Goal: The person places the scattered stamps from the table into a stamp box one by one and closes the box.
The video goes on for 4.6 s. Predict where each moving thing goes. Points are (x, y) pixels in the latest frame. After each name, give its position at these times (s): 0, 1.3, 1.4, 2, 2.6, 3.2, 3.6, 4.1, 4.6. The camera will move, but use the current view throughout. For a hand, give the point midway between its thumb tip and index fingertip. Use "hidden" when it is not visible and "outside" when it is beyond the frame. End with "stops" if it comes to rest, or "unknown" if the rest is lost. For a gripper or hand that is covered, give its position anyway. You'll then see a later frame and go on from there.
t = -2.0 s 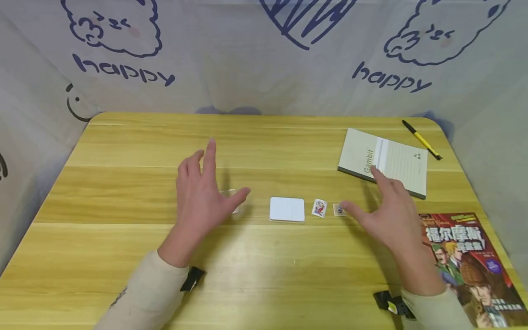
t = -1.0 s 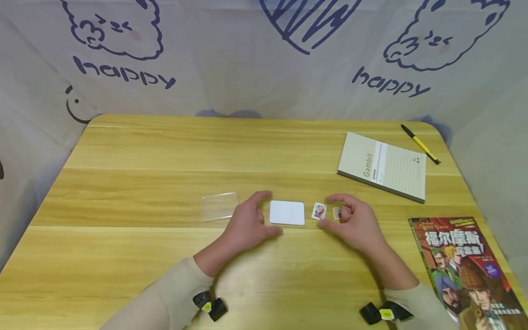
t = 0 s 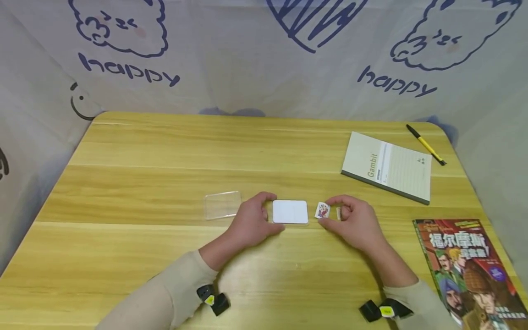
white stamp with red picture: (323, 211) (286, 210) stops
right hand: (318, 211) (283, 209) (282, 209) (283, 209) (315, 209) (334, 212) stops

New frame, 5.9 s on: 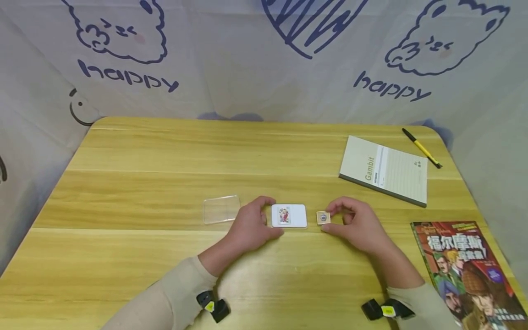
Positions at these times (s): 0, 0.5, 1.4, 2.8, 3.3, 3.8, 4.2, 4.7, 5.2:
beige stamp with dark emblem: (323, 217) (306, 215) (300, 215) stops
clear plastic box lid: (222, 210) (222, 210) (222, 210) (222, 210) (222, 210) (221, 209) (222, 209) (249, 203) (282, 208)
left hand: (276, 215) (276, 214) (277, 215) (275, 215) (224, 205) (213, 211) (212, 211) (238, 205) (269, 209)
right hand: (320, 216) (303, 214) (297, 212) stops

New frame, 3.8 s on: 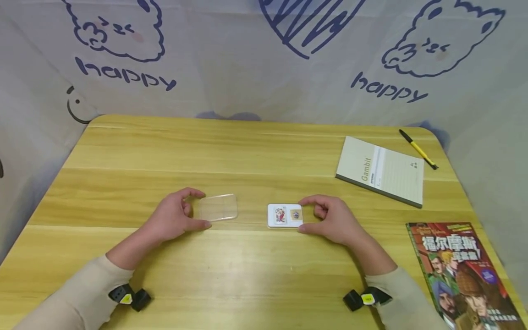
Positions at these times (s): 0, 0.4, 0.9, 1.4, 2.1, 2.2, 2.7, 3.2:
clear plastic box lid: (218, 208) (219, 208) (245, 202) (278, 207) (285, 214) stops
left hand: (209, 210) (209, 210) (235, 204) (266, 208) (272, 213) stops

